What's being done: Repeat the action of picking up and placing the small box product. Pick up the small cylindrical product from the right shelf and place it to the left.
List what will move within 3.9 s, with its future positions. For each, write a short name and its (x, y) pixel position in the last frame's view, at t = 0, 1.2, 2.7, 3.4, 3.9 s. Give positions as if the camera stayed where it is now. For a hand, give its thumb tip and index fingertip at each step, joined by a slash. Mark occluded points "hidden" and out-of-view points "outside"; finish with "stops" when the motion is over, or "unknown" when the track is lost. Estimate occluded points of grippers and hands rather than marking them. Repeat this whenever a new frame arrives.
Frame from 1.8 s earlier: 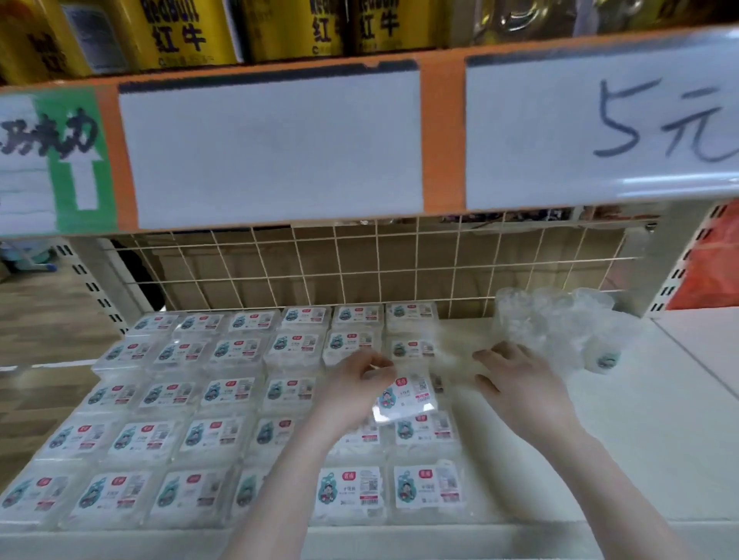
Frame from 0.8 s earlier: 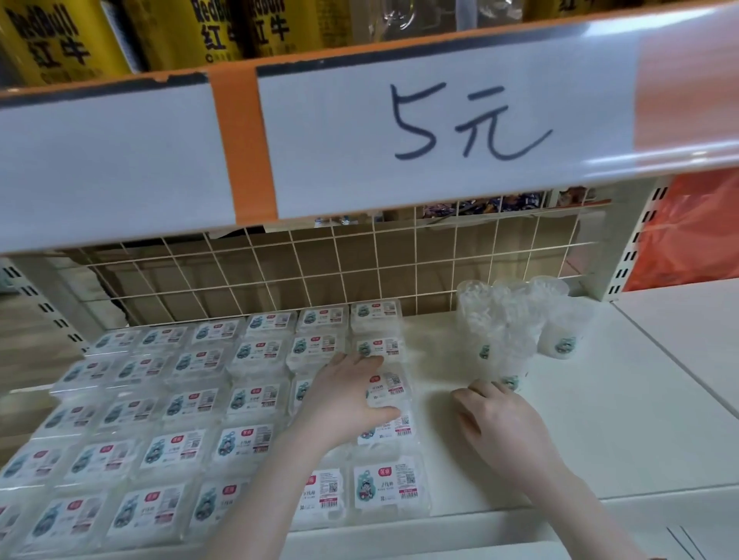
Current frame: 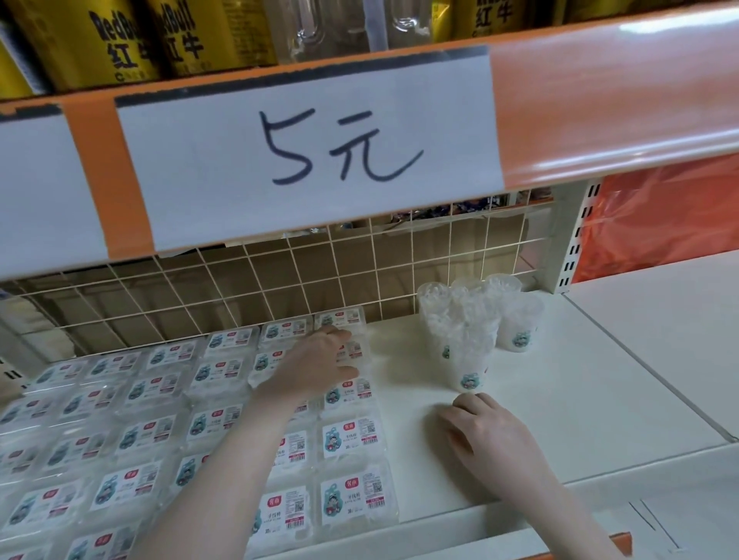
left hand: (361, 365)/(352, 323) (352, 357)/(351, 328) outside outside outside
right hand: (454, 428)/(446, 429) (457, 426)/(450, 429) outside outside outside

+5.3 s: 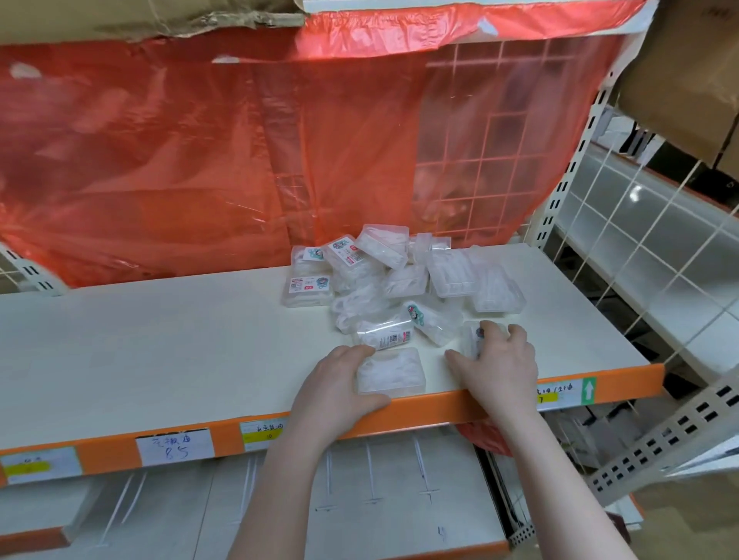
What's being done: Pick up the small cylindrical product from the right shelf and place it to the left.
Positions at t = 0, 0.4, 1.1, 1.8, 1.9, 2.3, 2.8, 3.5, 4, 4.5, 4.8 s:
small clear plastic box with label: (390, 372) (392, 372) (385, 373) (361, 377) (333, 382) (62, 482) outside outside outside outside outside
small clear plastic box with label: (476, 339) (481, 337) (478, 347) (464, 356) (441, 355) (205, 398) outside outside outside outside outside
left hand: (390, 390)/(377, 337) (396, 395)/(379, 336) (401, 395)/(370, 350) (376, 394)/(360, 351) (345, 402)/(331, 359) (51, 527)/(72, 439) outside outside outside outside outside
right hand: (455, 352)/(484, 327) (477, 361)/(497, 320) (483, 375)/(486, 323) (472, 375)/(469, 316) (450, 375)/(446, 314) (215, 426)/(221, 366) outside outside outside outside outside

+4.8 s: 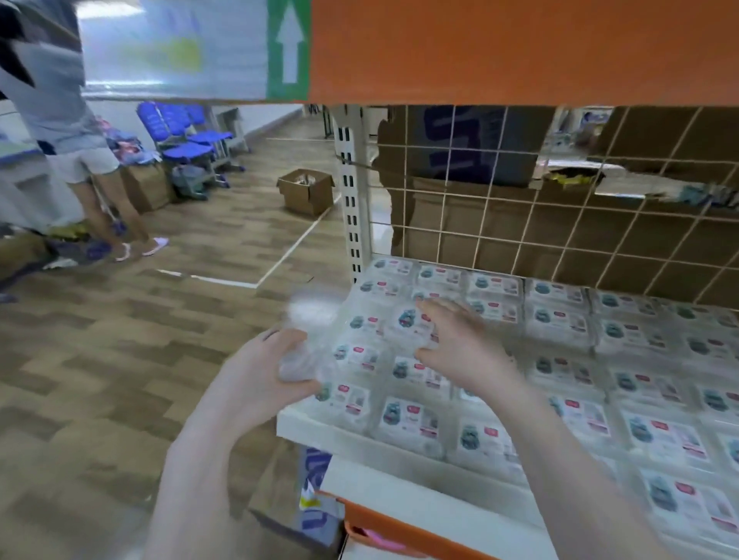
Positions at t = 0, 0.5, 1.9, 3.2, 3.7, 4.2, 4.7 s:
small clear plastic box with label: (303, 361) (275, 325) (386, 364) (433, 366) (408, 365) (401, 385) (410, 388)
small clear plastic box with label: (416, 324) (363, 315) stops
left hand: (321, 382)/(308, 330) (290, 347)/(288, 302) (401, 380)/(404, 342) (451, 339)/(465, 337) (402, 333)/(423, 312) (386, 406)/(402, 347) (406, 416)/(431, 346)
right hand: (418, 340)/(411, 287) (365, 327)/(360, 281) (513, 376)/(515, 355) (563, 363)/(563, 336) (551, 358)/(550, 332) (539, 361)/(536, 337) (539, 368)/(539, 345)

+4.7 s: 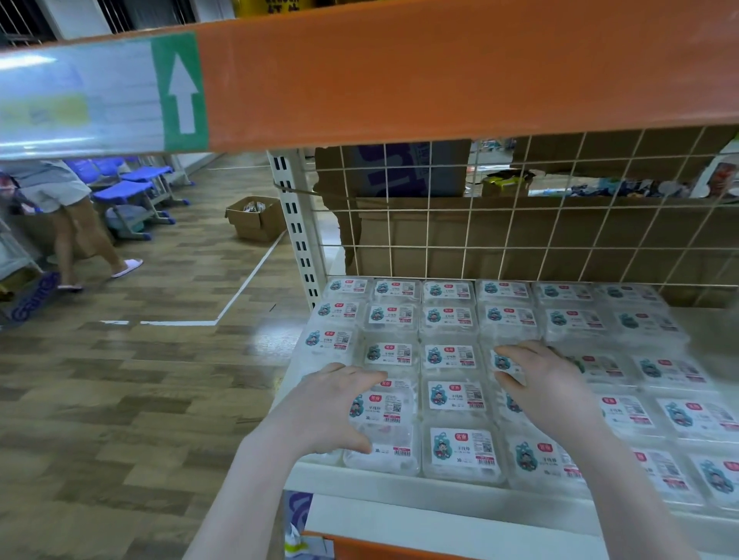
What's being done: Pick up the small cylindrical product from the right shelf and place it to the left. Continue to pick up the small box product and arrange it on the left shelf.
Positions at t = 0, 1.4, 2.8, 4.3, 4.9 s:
small clear plastic box with label: (376, 409) (390, 344) (406, 382) hidden hidden
left hand: (378, 438)/(394, 362) (389, 362)/(396, 320) (534, 518)/(509, 443) outside outside
right hand: (497, 365)/(495, 343) (513, 378)/(509, 355) outside unknown

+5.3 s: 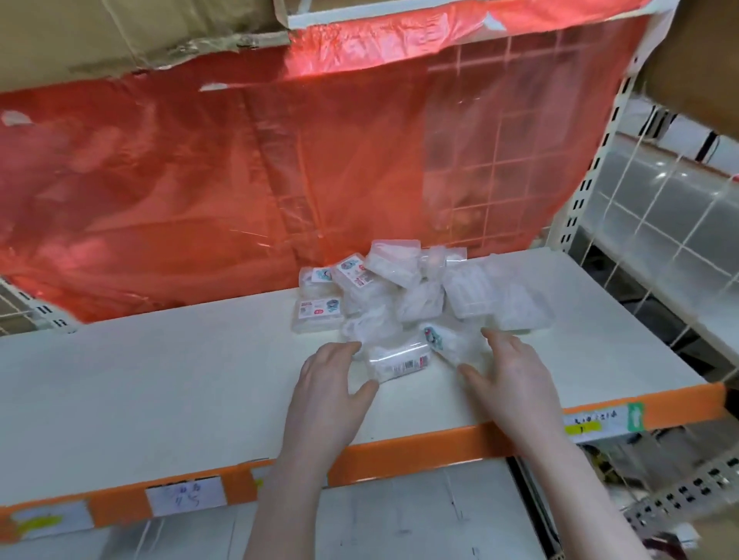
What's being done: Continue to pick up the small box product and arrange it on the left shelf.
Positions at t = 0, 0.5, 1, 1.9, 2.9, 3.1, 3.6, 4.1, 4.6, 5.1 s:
small clear cylindrical container: (398, 359) (398, 359) (406, 360) (313, 385) outside outside outside outside outside outside
small clear cylindrical container: (453, 343) (461, 346) (489, 347) (454, 356) outside outside outside outside stops
left hand: (371, 371)/(359, 330) (381, 369)/(366, 324) (392, 374)/(379, 329) (333, 366)/(309, 338) outside outside outside outside outside outside
right hand: (464, 370)/(484, 334) (469, 363)/(487, 320) (499, 358)/(506, 304) (447, 358)/(448, 305) outside outside outside outside outside outside

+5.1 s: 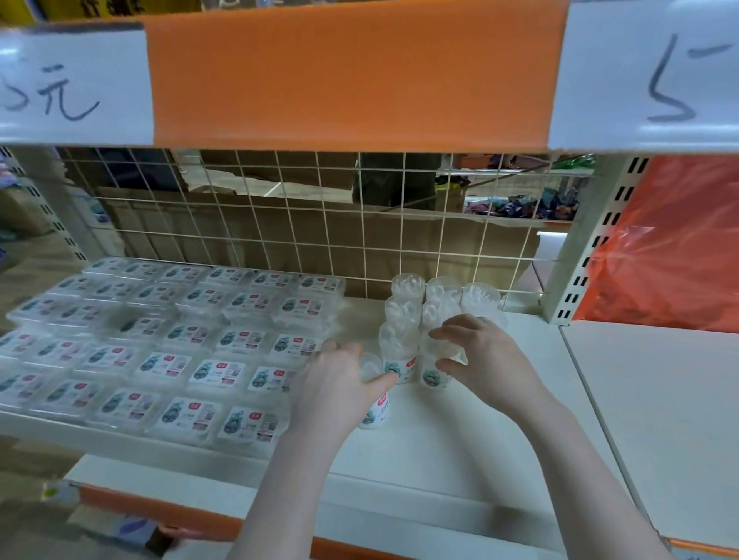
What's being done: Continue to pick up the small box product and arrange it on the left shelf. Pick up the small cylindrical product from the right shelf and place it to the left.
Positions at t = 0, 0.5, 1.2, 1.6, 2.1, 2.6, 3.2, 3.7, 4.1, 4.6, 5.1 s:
small clear cylindrical container: (371, 395) (376, 397) (418, 405) (482, 383) (485, 362) (487, 368) (491, 364) (486, 367) (486, 367) (486, 367) hidden
left hand: (397, 366)/(361, 345) (408, 382)/(371, 341) (430, 401)/(435, 345) (500, 382)/(501, 327) (500, 368)/(499, 315) (511, 362)/(495, 318) (515, 364)/(495, 315) (491, 425)/(469, 388) (560, 531)/(523, 472) outside outside
right hand: (436, 356)/(425, 326) (481, 377)/(474, 348) (546, 409)/(524, 383) (574, 408)/(555, 381) (582, 402)/(559, 373) (579, 395)/(559, 370) (586, 396)/(568, 372) (684, 465)/(684, 435) outside outside outside

